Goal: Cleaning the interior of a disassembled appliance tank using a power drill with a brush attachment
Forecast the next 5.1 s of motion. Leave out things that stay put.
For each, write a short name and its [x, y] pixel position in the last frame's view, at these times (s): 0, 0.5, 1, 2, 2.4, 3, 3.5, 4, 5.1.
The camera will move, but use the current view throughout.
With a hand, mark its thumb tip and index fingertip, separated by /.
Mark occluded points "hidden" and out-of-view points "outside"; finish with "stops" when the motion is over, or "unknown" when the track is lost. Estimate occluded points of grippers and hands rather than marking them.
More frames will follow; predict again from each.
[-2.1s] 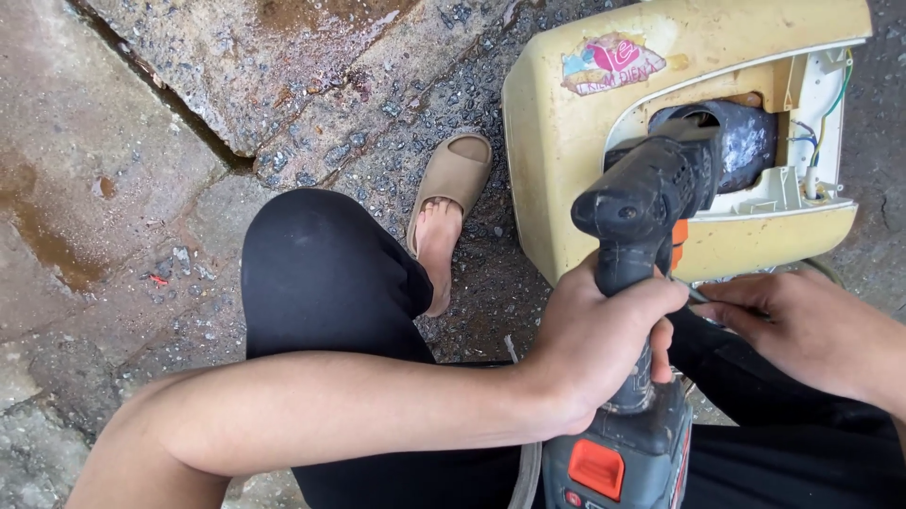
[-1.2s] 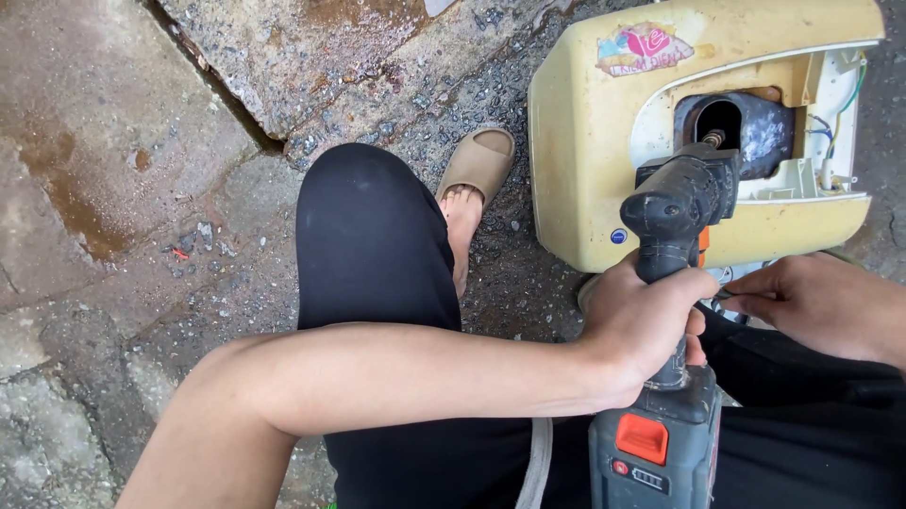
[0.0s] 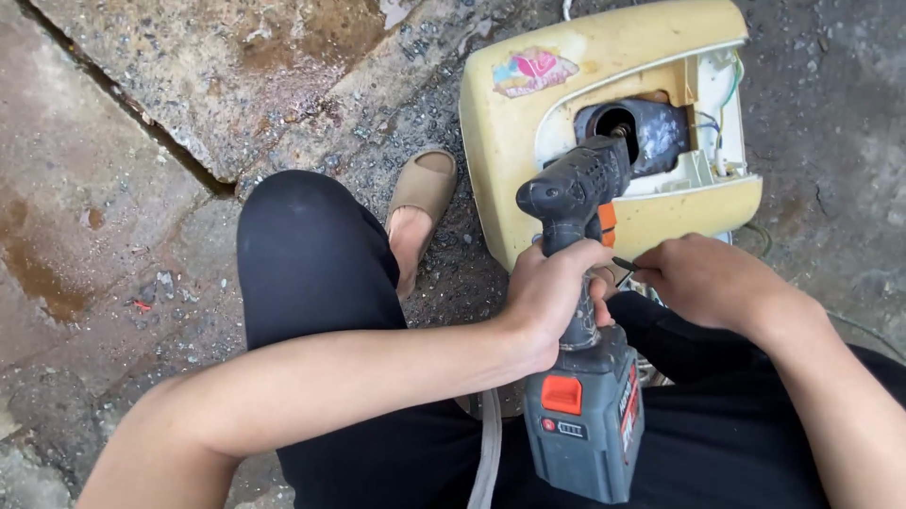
black and grey cordless drill with brush attachment: [573, 269] [572, 276] [565, 240] [571, 255] [569, 258] [576, 252] [566, 248] [564, 241] [567, 241]
left hand: [600, 254]/[600, 257] [598, 263]/[602, 263] [598, 227]/[602, 232] [609, 236]/[608, 254] [605, 236]/[601, 255] [615, 235]/[608, 254] [604, 235]/[595, 252] [602, 227]/[596, 242] [605, 221]/[602, 235]
right hand: [656, 281]/[646, 288] [653, 284]/[649, 294] [654, 283]/[649, 289] [641, 286]/[637, 292] [639, 279]/[631, 283] [643, 282]/[632, 287] [634, 277]/[625, 284] [640, 275]/[632, 282] [646, 275]/[631, 278]

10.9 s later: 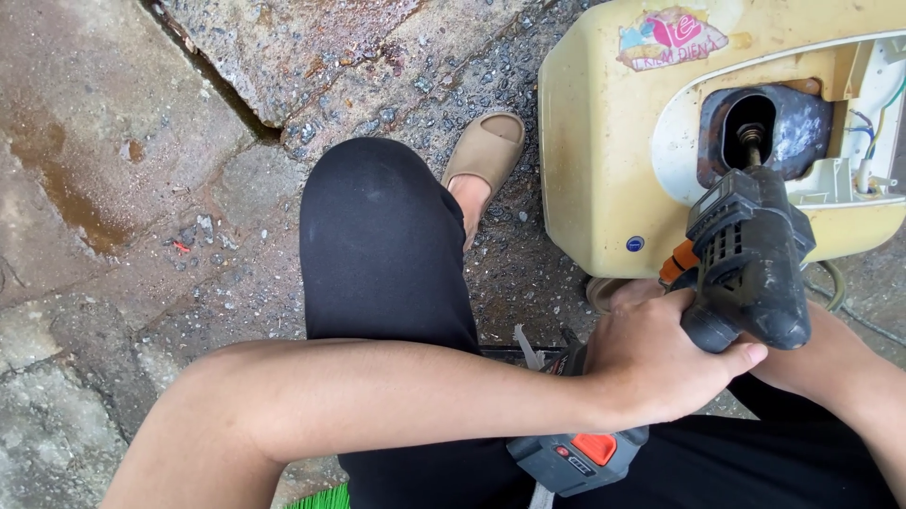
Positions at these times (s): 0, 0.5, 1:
black and grey cordless drill with brush attachment: [694, 311] [696, 309] [745, 318]
left hand: [758, 350]/[706, 349] [760, 344]/[708, 346] [855, 328]/[771, 334]

